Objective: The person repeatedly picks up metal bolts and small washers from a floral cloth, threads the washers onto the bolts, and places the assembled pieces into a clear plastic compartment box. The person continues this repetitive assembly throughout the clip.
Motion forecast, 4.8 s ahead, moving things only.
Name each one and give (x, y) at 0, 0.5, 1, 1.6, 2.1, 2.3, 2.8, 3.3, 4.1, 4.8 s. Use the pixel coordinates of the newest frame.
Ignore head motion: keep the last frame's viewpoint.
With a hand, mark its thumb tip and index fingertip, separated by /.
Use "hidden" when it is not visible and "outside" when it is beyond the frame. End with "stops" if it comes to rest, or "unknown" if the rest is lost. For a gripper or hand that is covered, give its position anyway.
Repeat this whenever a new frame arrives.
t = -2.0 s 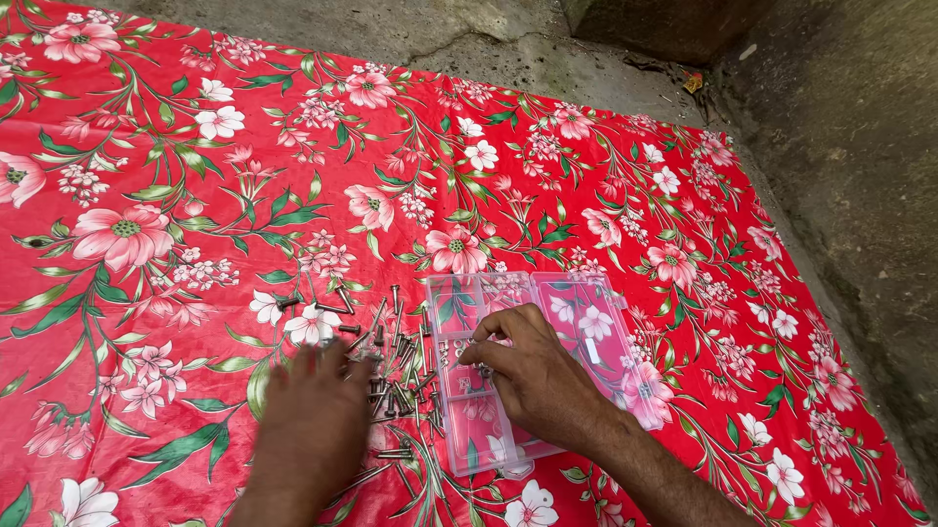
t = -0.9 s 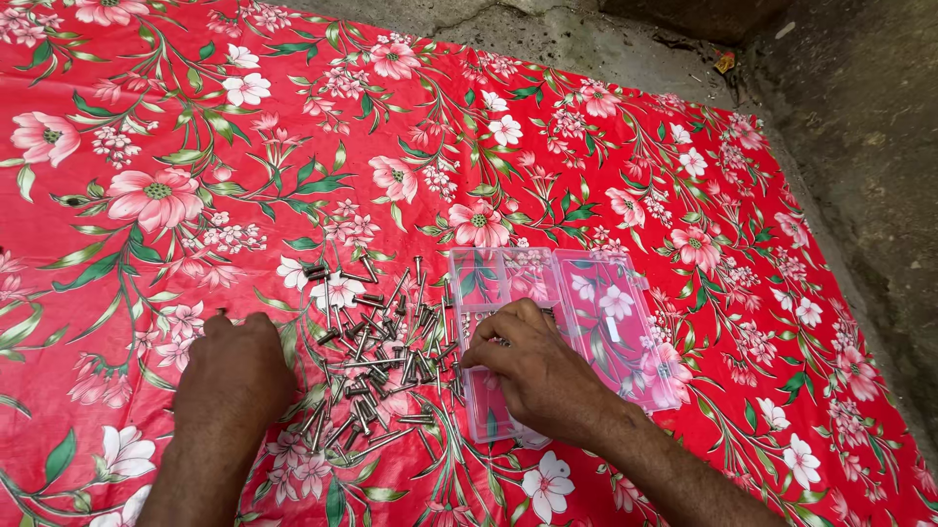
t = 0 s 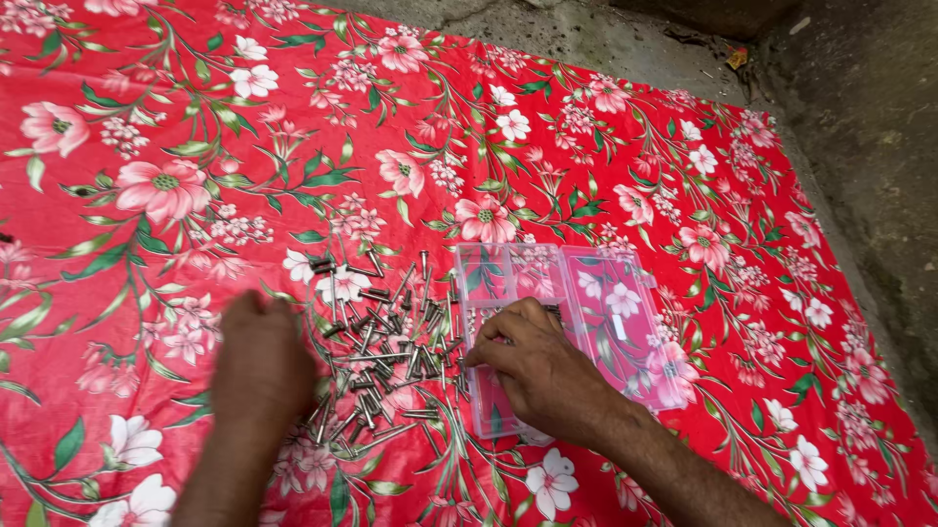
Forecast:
long steel bolt: (223, 316) (257, 304) (288, 293) (240, 299) stops
left hand: (290, 348)/(283, 318) (296, 377)/(261, 345) (382, 373)/(370, 318) (458, 445)/(452, 344) (455, 411)/(456, 356) (431, 387)/(433, 348) (428, 390)/(443, 358) (433, 383)/(431, 356) (305, 329)/(295, 292) (382, 386)/(402, 370)
right hand: (502, 372)/(473, 364) (493, 381)/(469, 374) (487, 400)/(446, 379) (511, 360)/(480, 347) (508, 360)/(481, 348) (508, 364)/(481, 351) (505, 365)/(479, 351) (502, 365)/(478, 357) (497, 377)/(467, 369) (482, 396)/(453, 388)

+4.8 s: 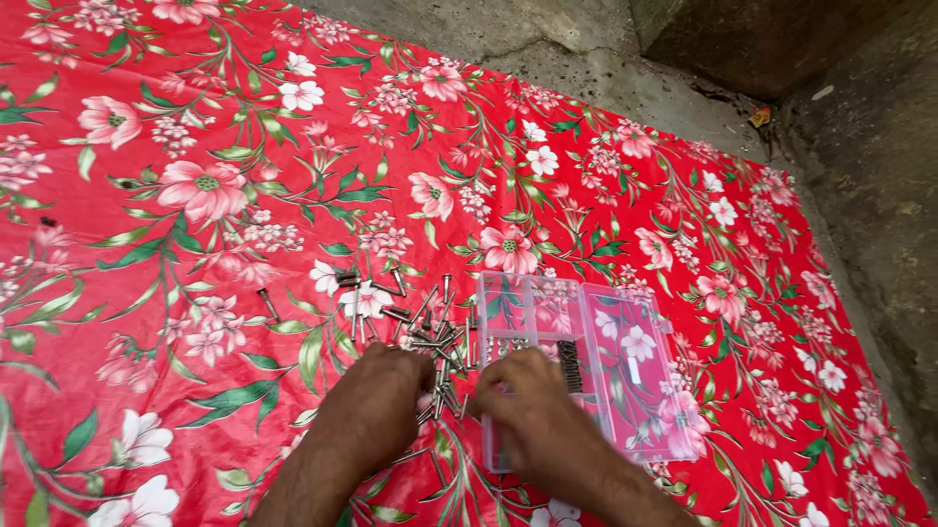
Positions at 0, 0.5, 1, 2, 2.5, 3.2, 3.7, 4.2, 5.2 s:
left hand: (401, 401)/(422, 388) (383, 370)/(392, 344) (366, 294)/(379, 270) (409, 367)/(408, 369) (410, 370)/(411, 376) (415, 376)/(410, 377) (413, 379)/(408, 382) (416, 380)/(409, 384) (380, 346)/(366, 353)
right hand: (502, 423)/(474, 412) (460, 476)/(436, 465) (479, 385)/(460, 375) (531, 348)/(513, 335) (520, 354)/(501, 346) (522, 358)/(499, 357) (514, 363)/(495, 355) (503, 367)/(494, 354) (537, 331)/(531, 314)

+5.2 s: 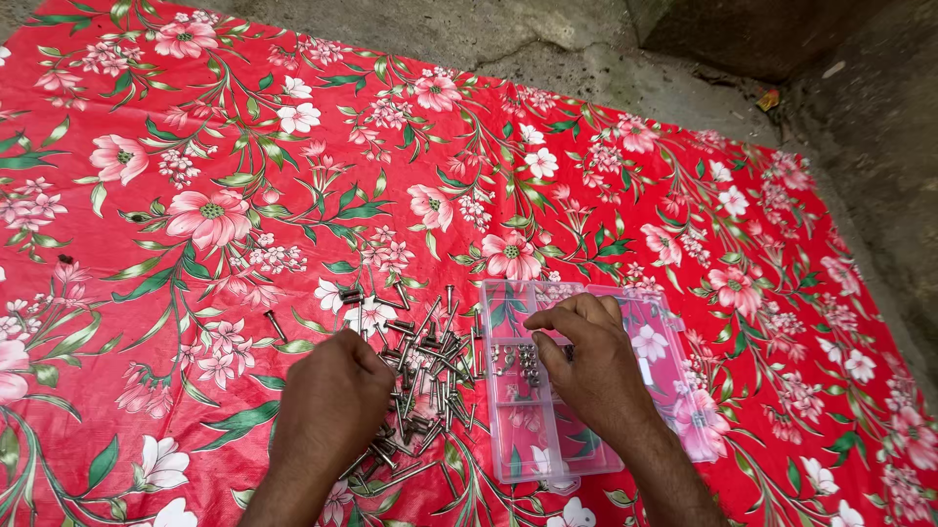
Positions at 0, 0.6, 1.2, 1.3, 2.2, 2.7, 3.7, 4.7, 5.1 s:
left hand: (386, 369)/(373, 377) (391, 362)/(371, 383) (393, 366)/(376, 388) (394, 366)/(377, 386) (397, 371)/(380, 390) (398, 372)/(378, 394) (400, 376)/(381, 396) (352, 337)/(342, 349) (358, 350)/(365, 347)
right hand: (541, 344)/(534, 328) (527, 374)/(500, 363) (534, 364)/(508, 347) (532, 367)/(505, 348) (534, 369)/(506, 354) (529, 374)/(502, 364) (533, 376)/(509, 367) (500, 365)/(482, 347) (402, 462)/(390, 438)

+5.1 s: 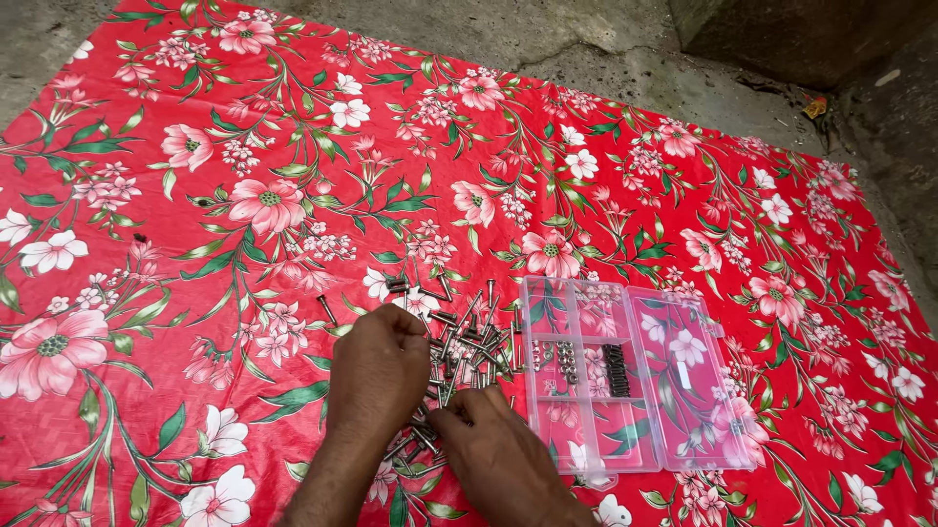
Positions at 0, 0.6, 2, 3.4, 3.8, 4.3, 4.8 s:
short dark bolt: hidden (473, 377) (558, 356) (553, 342) (556, 347) hidden hidden
left hand: (409, 335)/(414, 333) (444, 335)/(444, 331) (566, 376)/(567, 335) (550, 353)/(547, 326) (566, 376)/(565, 324) (537, 353)/(521, 315) (530, 352)/(519, 315)
right hand: (446, 446)/(434, 422) (491, 388)/(485, 377) (584, 349)/(560, 349) (570, 355)/(555, 340) (562, 359)/(552, 360) (589, 383)/(582, 369) (579, 408)/(582, 401)

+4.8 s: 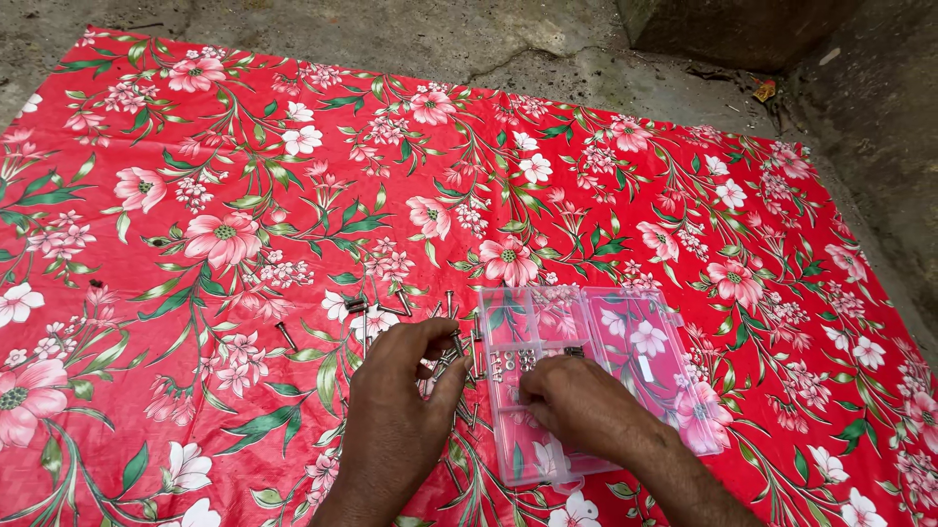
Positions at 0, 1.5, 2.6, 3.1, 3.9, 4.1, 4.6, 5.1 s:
short dark bolt: hidden (489, 361) (491, 358) (499, 359) (492, 353) (521, 329) stops
left hand: (463, 364)/(450, 329) (492, 385)/(485, 340) (493, 382)/(485, 335) (490, 377)/(484, 351) (478, 367)/(477, 348) (471, 363)/(473, 348) stops
right hand: (531, 413)/(534, 405) (509, 359)/(482, 369) (513, 356)/(499, 363) (502, 371)/(505, 356) (503, 362)/(494, 348) (533, 336)/(527, 327) (534, 332)/(537, 321) (521, 342)/(527, 315)

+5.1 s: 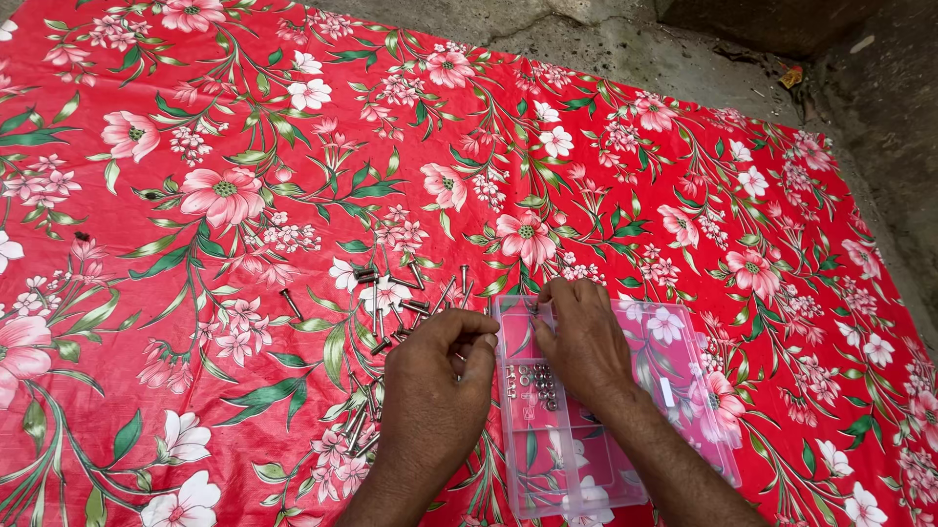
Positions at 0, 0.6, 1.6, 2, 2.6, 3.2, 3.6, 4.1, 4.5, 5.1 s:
short dark bolt: hidden hidden hidden hidden hidden hidden hidden hidden (456, 330) (533, 332)
left hand: (490, 341)/(491, 328) (487, 340)/(490, 327) (394, 308)/(390, 283) (404, 312)/(403, 301) (410, 316)/(408, 310) (418, 322)/(418, 317) (426, 321)/(424, 317) (424, 318)/(425, 314) (447, 306)/(448, 288) (527, 361)/(527, 308)
right hand: (537, 324)/(546, 296) (534, 318)/(548, 277) (466, 431)/(431, 408) (457, 419)/(445, 398) (460, 416)/(457, 402) (438, 422)/(432, 407) (437, 431)/(428, 422) (430, 416)/(427, 402) (463, 351)/(458, 336) (551, 325)/(539, 284)

